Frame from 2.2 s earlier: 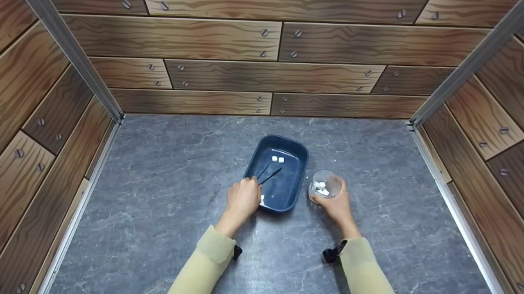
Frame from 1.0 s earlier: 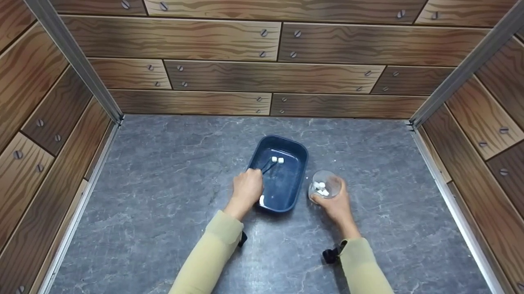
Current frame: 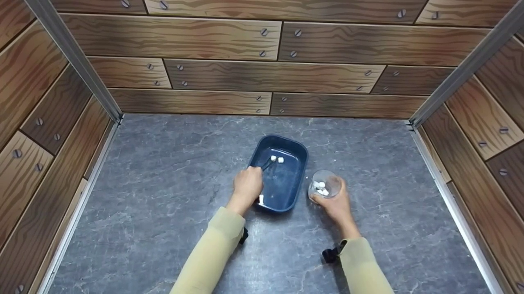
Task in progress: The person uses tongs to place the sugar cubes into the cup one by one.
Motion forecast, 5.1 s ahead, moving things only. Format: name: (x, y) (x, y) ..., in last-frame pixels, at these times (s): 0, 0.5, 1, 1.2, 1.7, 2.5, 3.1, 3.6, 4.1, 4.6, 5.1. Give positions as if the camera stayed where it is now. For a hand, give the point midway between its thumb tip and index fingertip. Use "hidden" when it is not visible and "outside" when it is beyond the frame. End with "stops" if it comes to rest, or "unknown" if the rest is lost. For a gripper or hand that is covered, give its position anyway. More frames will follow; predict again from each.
black tongs: (265, 167) (264, 167) (262, 169) (261, 170) (261, 171) (285, 174) (306, 183) (306, 182) (288, 179) (273, 179) (270, 177)
white sugar cube: (273, 158) (272, 158) (271, 160) (270, 161) (272, 159) (304, 158) (326, 171) hidden hidden hidden hidden
left hand: (266, 180) (265, 179) (263, 182) (262, 183) (262, 183) (285, 187) (302, 195) (303, 194) (288, 188) (275, 190) (271, 187)

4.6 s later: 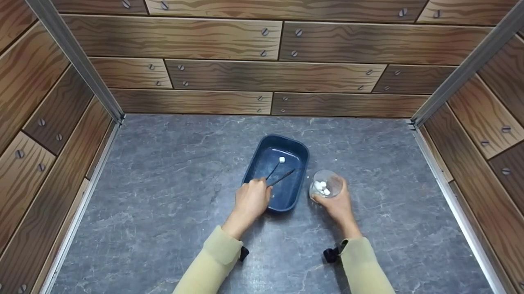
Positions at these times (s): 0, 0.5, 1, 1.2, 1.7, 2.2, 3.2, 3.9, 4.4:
black tongs: (274, 179) (271, 176) (272, 173) (273, 171) (274, 169) (273, 168) (270, 169) stops

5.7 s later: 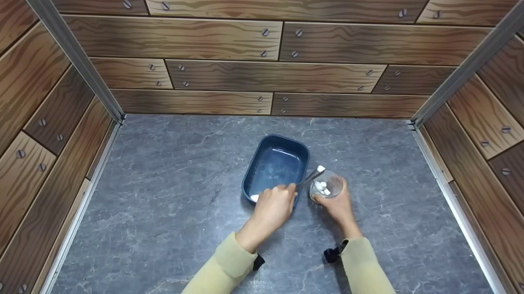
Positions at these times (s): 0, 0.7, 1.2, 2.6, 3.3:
black tongs: (304, 181) (300, 182) (270, 179) (207, 185) (209, 187)
left hand: (301, 195) (296, 194) (270, 188) (214, 195) (215, 199)

